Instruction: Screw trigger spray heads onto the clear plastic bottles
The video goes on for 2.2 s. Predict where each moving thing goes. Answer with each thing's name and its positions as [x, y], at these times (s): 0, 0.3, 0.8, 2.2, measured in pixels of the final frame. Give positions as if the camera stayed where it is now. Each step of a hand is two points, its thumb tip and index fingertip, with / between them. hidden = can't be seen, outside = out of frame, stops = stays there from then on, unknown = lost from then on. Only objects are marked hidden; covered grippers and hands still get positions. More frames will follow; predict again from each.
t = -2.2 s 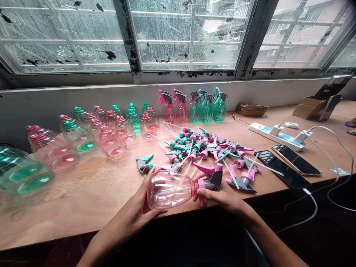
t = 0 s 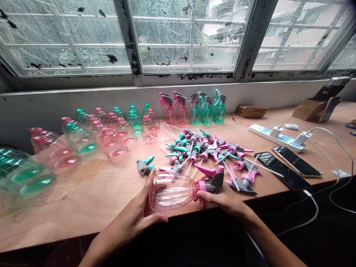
left hand: [164, 212]/[155, 170] [162, 208]/[155, 170] [161, 208]/[156, 171] [160, 203]/[149, 168]

